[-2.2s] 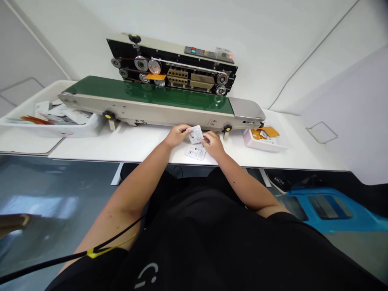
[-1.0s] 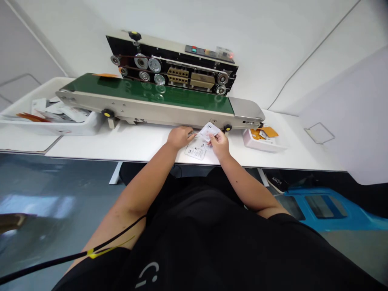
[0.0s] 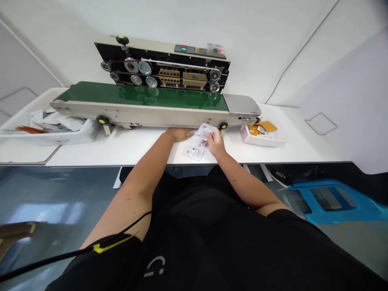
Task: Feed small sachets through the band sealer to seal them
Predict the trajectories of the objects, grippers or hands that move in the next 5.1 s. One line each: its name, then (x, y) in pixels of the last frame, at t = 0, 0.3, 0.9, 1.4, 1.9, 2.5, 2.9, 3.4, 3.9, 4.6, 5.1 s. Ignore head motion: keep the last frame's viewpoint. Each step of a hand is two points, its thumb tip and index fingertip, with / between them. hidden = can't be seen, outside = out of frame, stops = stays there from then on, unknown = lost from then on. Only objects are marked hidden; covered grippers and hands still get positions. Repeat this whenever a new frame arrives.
white printed sachet: (206, 133) (219, 106) (215, 88) (196, 86) (196, 86) (196, 86) (196, 86) (196, 86) (196, 86) hidden hidden
white printed sachet: hidden (192, 138) (184, 137) (186, 132) (190, 135) (189, 137) (189, 139) hidden hidden (182, 83) (182, 83)
white printed sachet: hidden hidden hidden hidden hidden hidden hidden (186, 140) (187, 138) (188, 135) (192, 132)
left hand: (195, 135)/(194, 130) (188, 143)/(189, 132) (183, 135)/(182, 134) (183, 137)/(181, 135) (183, 134)/(180, 137) (183, 137)/(180, 136) (181, 136)/(185, 130) (183, 135)/(185, 133) (184, 140)/(187, 137) (184, 133)/(186, 133) (192, 143)/(191, 138)
right hand: (205, 133)/(205, 131) (220, 111)/(221, 107) (218, 89)/(220, 90) (195, 137)/(194, 135) (196, 137)/(192, 133) (192, 143)/(190, 134) (198, 135)/(194, 135) unknown

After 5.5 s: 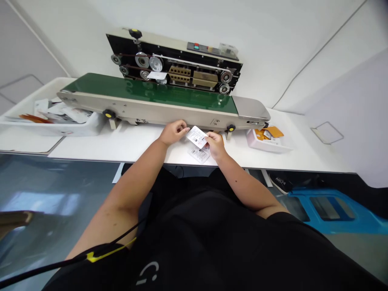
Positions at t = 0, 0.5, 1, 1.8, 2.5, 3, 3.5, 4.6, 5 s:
white printed sachet: (197, 137) (199, 135) (199, 140) (199, 134) (237, 83) (223, 86) (108, 84) stops
white printed sachet: (198, 154) (198, 154) (198, 154) (198, 154) (198, 154) (198, 154) (198, 155) (201, 131) (199, 136)
left hand: (188, 130)/(185, 130) (193, 140)/(195, 136) (195, 144)/(196, 140) (194, 140)/(196, 137) (192, 133)/(194, 131) (191, 133)/(194, 132) (192, 163)/(202, 152) (195, 136)/(193, 135) (193, 133)/(192, 132)
right hand: (204, 137)/(205, 140) (208, 132)/(206, 133) (201, 138)/(205, 129) (204, 138)/(202, 134) (241, 89)/(240, 94) (229, 91)/(235, 90) (216, 126)/(213, 123) (207, 134)/(209, 134) (205, 138)/(204, 135)

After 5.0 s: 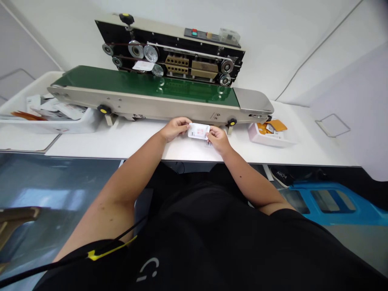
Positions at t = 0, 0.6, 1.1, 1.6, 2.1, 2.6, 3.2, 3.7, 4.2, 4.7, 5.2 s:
white printed sachet: (199, 131) (200, 132) (201, 132) (200, 132) (199, 129) (200, 130) (198, 131) (244, 72) (229, 73) (223, 77) (200, 73)
left hand: (192, 128)/(191, 127) (192, 128)/(192, 130) (193, 127)/(192, 130) (193, 125)/(189, 131) (191, 131)/(190, 127) (194, 134)/(192, 124) stops
right hand: (205, 134)/(204, 130) (208, 132)/(205, 125) (208, 131)/(206, 123) (207, 131)/(205, 126) (207, 131)/(207, 130) (205, 132)/(206, 124) (211, 130)/(210, 131) (253, 74)/(248, 78) (240, 79)/(236, 85) (232, 80)/(229, 85) (214, 79)/(211, 83)

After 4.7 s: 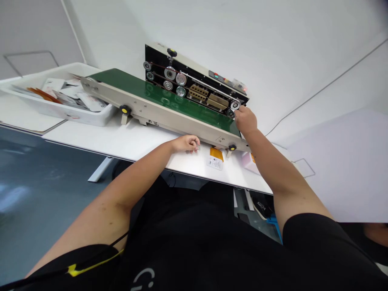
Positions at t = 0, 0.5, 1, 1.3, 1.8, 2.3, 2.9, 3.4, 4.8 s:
white printed sachet: (235, 112) (220, 105) (204, 98) (196, 93) (196, 93) (196, 93) (196, 93) (196, 93) hidden
white printed sachet: (215, 163) (215, 163) (215, 163) (215, 163) (213, 163) (212, 152) (204, 150) (204, 150) (196, 158)
left hand: (200, 150)/(198, 146) (200, 150)/(197, 146) (199, 150)/(197, 146) (199, 151)/(198, 147) (200, 147)/(197, 145) (199, 146)/(197, 145) (200, 147)/(196, 147) (198, 145)/(197, 148) (200, 141)/(197, 146)
right hand: (238, 115)/(235, 118) (225, 110)/(221, 112) (208, 103)/(204, 103) (204, 131)/(200, 121) (211, 167)/(211, 159) (218, 148)/(215, 151) (207, 150)/(206, 152) (207, 151)/(206, 151) (206, 158)/(202, 161)

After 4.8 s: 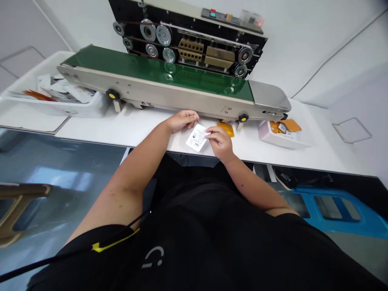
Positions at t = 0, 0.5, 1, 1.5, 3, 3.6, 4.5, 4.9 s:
white printed sachet: (197, 137) (222, 113) (254, 76) (225, 65) (225, 65) (225, 65) (225, 65) hidden
orange sachet: (226, 129) (226, 129) (226, 129) (226, 129) (205, 126) (210, 130) (212, 60) (212, 60)
orange sachet: hidden hidden hidden hidden (207, 132) (199, 130) (203, 128) (205, 129)
left hand: (200, 117)/(198, 122) (200, 117)/(197, 122) (199, 120)/(196, 122) (200, 119)/(196, 124) (202, 125)/(200, 125) (201, 119)/(197, 124) (201, 122)/(196, 124) (203, 123)/(196, 125)
right hand: (208, 136)/(204, 140) (235, 105)/(237, 107) (263, 75)/(268, 70) (243, 74)/(245, 68) (213, 122)/(211, 123) (223, 124)/(222, 118) (257, 57)/(258, 60) (211, 125)/(212, 123)

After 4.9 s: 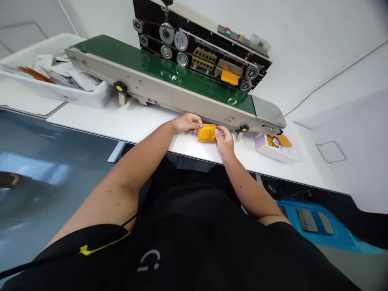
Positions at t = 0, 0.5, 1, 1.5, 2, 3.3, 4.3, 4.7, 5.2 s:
orange sachet: (207, 133) (205, 141) (204, 143) (202, 143) (200, 144) (202, 131) (204, 131) (202, 131) (208, 122)
left hand: (207, 128)/(200, 129) (206, 136)/(202, 135) (205, 138)/(202, 137) (206, 139)/(202, 138) (203, 140)/(198, 140) (207, 126)/(198, 127) (207, 129)/(202, 128) (206, 128)/(200, 128) (204, 114)/(200, 122)
right hand: (214, 131)/(215, 129) (207, 134)/(209, 138) (207, 135)/(210, 141) (205, 137)/(205, 139) (203, 139)/(205, 141) (206, 130)/(205, 131) (208, 128)/(210, 129) (206, 126)/(208, 128) (212, 124)/(214, 131)

